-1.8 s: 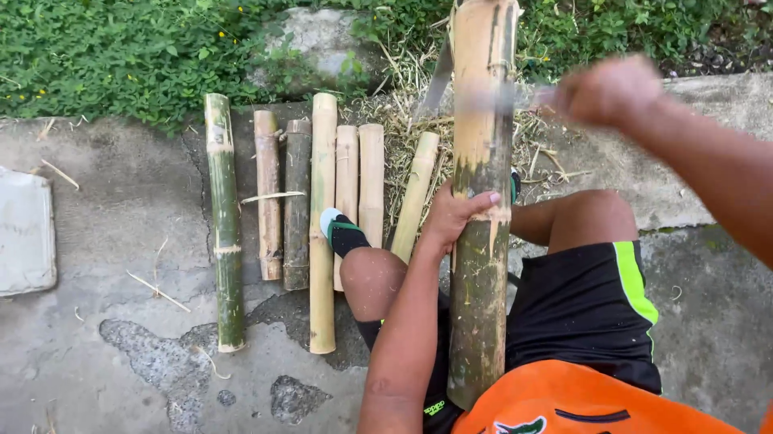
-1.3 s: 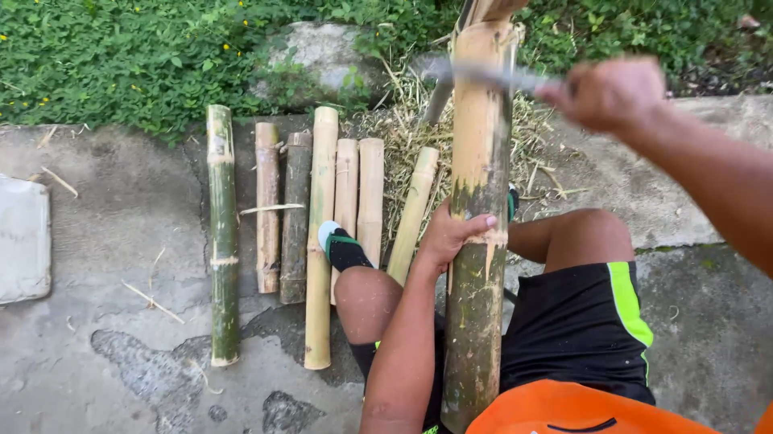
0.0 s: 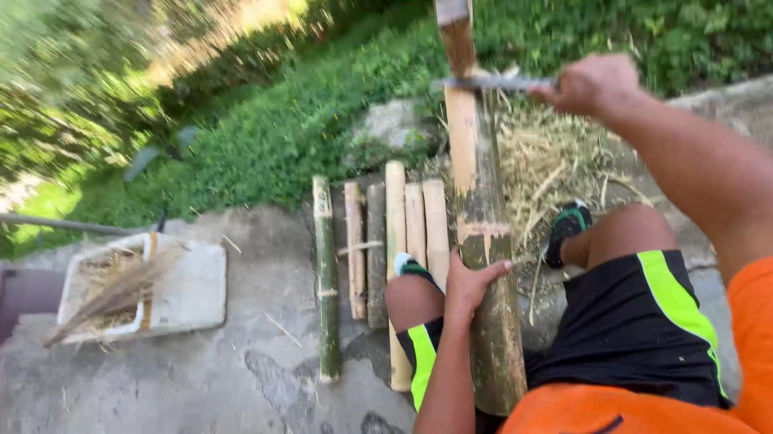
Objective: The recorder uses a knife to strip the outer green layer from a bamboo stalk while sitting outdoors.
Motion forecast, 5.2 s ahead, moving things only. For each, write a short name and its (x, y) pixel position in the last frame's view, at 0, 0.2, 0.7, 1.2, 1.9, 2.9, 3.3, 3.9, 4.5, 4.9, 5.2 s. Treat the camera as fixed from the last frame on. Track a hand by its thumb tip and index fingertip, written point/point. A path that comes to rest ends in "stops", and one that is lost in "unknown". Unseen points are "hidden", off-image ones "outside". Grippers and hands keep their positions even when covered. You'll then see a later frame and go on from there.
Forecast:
thick partly peeled bamboo stalk: (483, 239) (485, 241) (490, 253) (486, 246) (489, 242) (490, 245) (486, 244) (485, 250) (485, 247) (487, 250) (489, 258)
long steel knife: (513, 83) (493, 150) (528, 104) (546, 216) (509, 200) (499, 191) (494, 220) (494, 185) (500, 140) (508, 122) (520, 114)
left hand: (510, 265)/(469, 243) (509, 271)/(477, 249) (510, 279)/(488, 259) (500, 275)/(486, 256) (506, 273)/(490, 255) (504, 281)/(485, 261) (503, 279)/(488, 258) (501, 285)/(483, 263) (500, 281)/(480, 259) (500, 283)/(481, 260) (500, 288)/(486, 264)
right hand: (531, 102)/(575, 115) (511, 152)/(554, 150) (537, 132)/(572, 146) (564, 255)/(556, 280) (528, 219)/(558, 219) (519, 200)/(566, 206) (513, 225)/(562, 213) (514, 193)/(553, 199) (528, 153)/(566, 157) (541, 135)/(583, 148) (546, 126)/(591, 135)

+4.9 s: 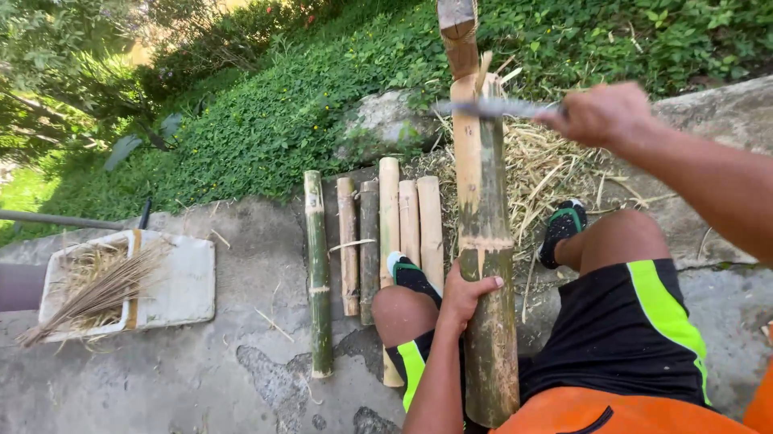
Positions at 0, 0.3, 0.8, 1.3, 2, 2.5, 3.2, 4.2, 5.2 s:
long steel knife: (510, 108) (523, 99) (514, 168) (508, 187) (490, 189) (486, 188) (488, 197) (489, 173) (508, 98)
left hand: (498, 281)/(481, 256) (499, 285)/(486, 260) (497, 289)/(490, 262) (493, 284)/(479, 255) (485, 275)/(479, 256) (483, 276)/(480, 254) (487, 287)/(484, 263) (484, 285)/(483, 264) (486, 292)/(483, 268)
right hand: (544, 122)/(591, 134) (550, 112)/(600, 120) (549, 156)/(589, 151) (537, 195)/(571, 191) (521, 220)/(548, 205) (508, 190)/(561, 193) (526, 175)/(567, 173) (514, 180)/(542, 179) (537, 114)/(578, 125)

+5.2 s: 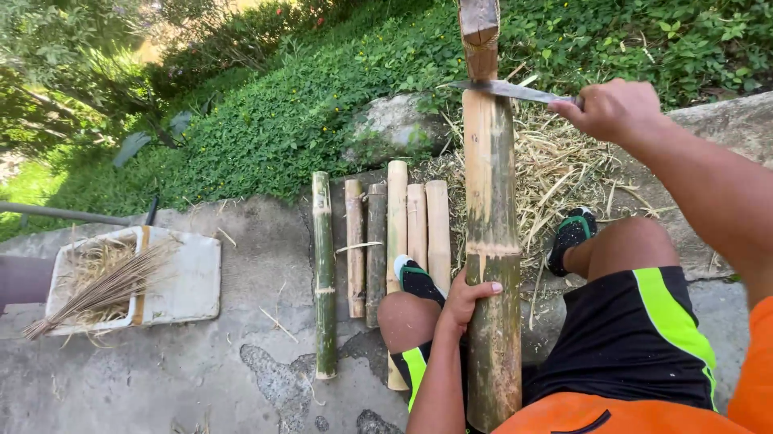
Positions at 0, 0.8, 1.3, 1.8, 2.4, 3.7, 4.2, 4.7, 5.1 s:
thick partly peeled bamboo stalk: (492, 253) (496, 242) (507, 238) (511, 235) (504, 235) (506, 241) (504, 240) (503, 249) (506, 247)
long steel knife: (525, 94) (517, 194) (524, 188) (515, 197) (510, 164) (498, 217) (511, 189) (537, 130) (535, 120)
left hand: (496, 287)/(492, 264) (512, 273)/(494, 244) (532, 272)/(484, 240) (538, 275)/(482, 245) (531, 277)/(475, 244) (532, 288)/(471, 251) (531, 284)/(473, 248) (529, 291)/(473, 256) (531, 291)/(472, 254)
right hand: (555, 111)/(595, 123) (540, 230)/(559, 231) (548, 209)/(574, 207) (534, 218)/(586, 214) (533, 177)/(578, 177) (520, 223)/(559, 218) (537, 199)/(581, 199) (567, 146)/(614, 161) (566, 135)/(607, 135)

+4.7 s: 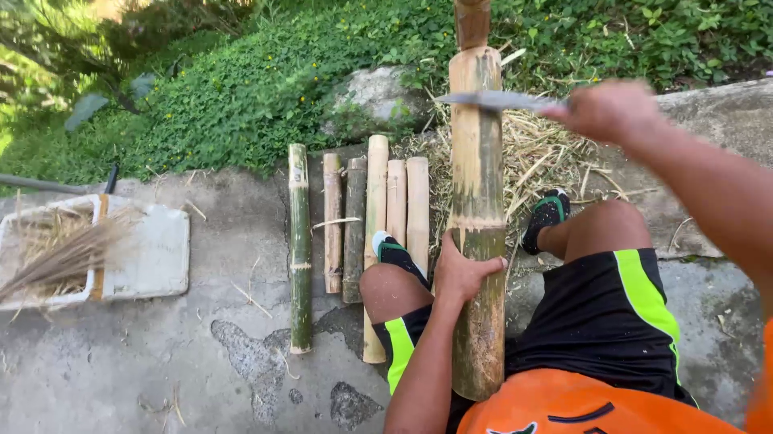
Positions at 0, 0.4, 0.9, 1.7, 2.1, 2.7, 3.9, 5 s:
long steel knife: (515, 101) (513, 91) (495, 136) (504, 84) (508, 86) (487, 180) (489, 116) (507, 73)
left hand: (502, 264)/(448, 230) (504, 264)/(447, 229) (503, 259)/(446, 225) (504, 260)/(446, 226) (498, 254)/(463, 222) stops
right hand: (543, 118)/(589, 135) (543, 108)/(583, 108) (532, 132)/(558, 129) (541, 96)/(586, 104) (537, 106)/(576, 124) (514, 172)/(558, 169) (527, 106)/(568, 110) (535, 95)/(583, 103)

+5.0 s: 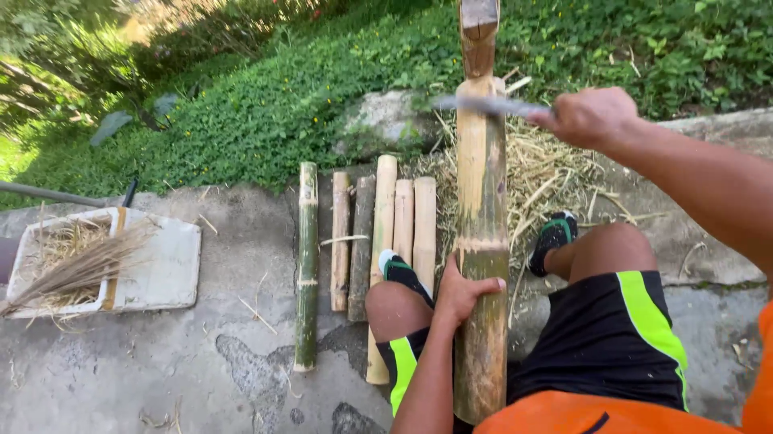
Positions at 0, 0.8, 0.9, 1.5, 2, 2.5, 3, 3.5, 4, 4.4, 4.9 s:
thick partly peeled bamboo stalk: (482, 248) (486, 254) (485, 249) (487, 248) (485, 251) (491, 247) (493, 243) (503, 234) (495, 242) stops
long steel knife: (506, 106) (506, 101) (489, 128) (517, 109) (549, 236) (539, 224) (518, 189) (506, 181) (494, 222) (501, 235) (517, 158)
left hand: (499, 285)/(464, 251) (503, 293)/(461, 257) (503, 287)/(462, 253) (504, 286)/(476, 252) (486, 282)/(494, 260) (493, 283)/(493, 255) (481, 251)/(458, 234) (499, 262)/(507, 251) (497, 272)/(500, 250) stops
right hand: (532, 126)/(579, 135) (532, 116)/(570, 124) (523, 132)/(564, 134) (541, 142)/(575, 150) (542, 276)/(548, 297) (538, 270)/(549, 274) (552, 223)/(575, 216) (541, 200)/(567, 200) (531, 218)/(560, 216) (548, 227)/(569, 226) (563, 165)/(587, 171)

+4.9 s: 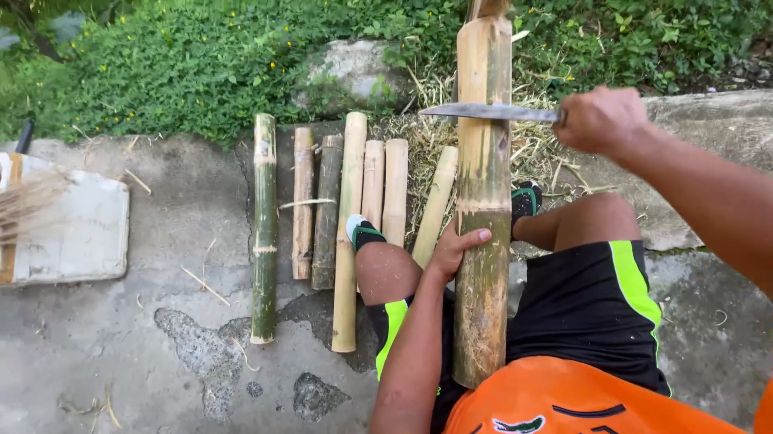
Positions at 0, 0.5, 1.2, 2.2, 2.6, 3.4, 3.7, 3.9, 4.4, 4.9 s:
long steel knife: (510, 113) (485, 171) (501, 131) (489, 178) (509, 120) (532, 44) (529, 44) (505, 126) (543, 45) (512, 97)
right hand: (558, 123)/(578, 131) (535, 152)/(548, 152) (545, 115)/(560, 116) (541, 169)/(557, 165) (561, 116)/(577, 125) (588, 60)/(607, 79) (582, 61)/(595, 77) (562, 109)/(580, 113) (584, 72)/(596, 73) (539, 135)/(559, 134)

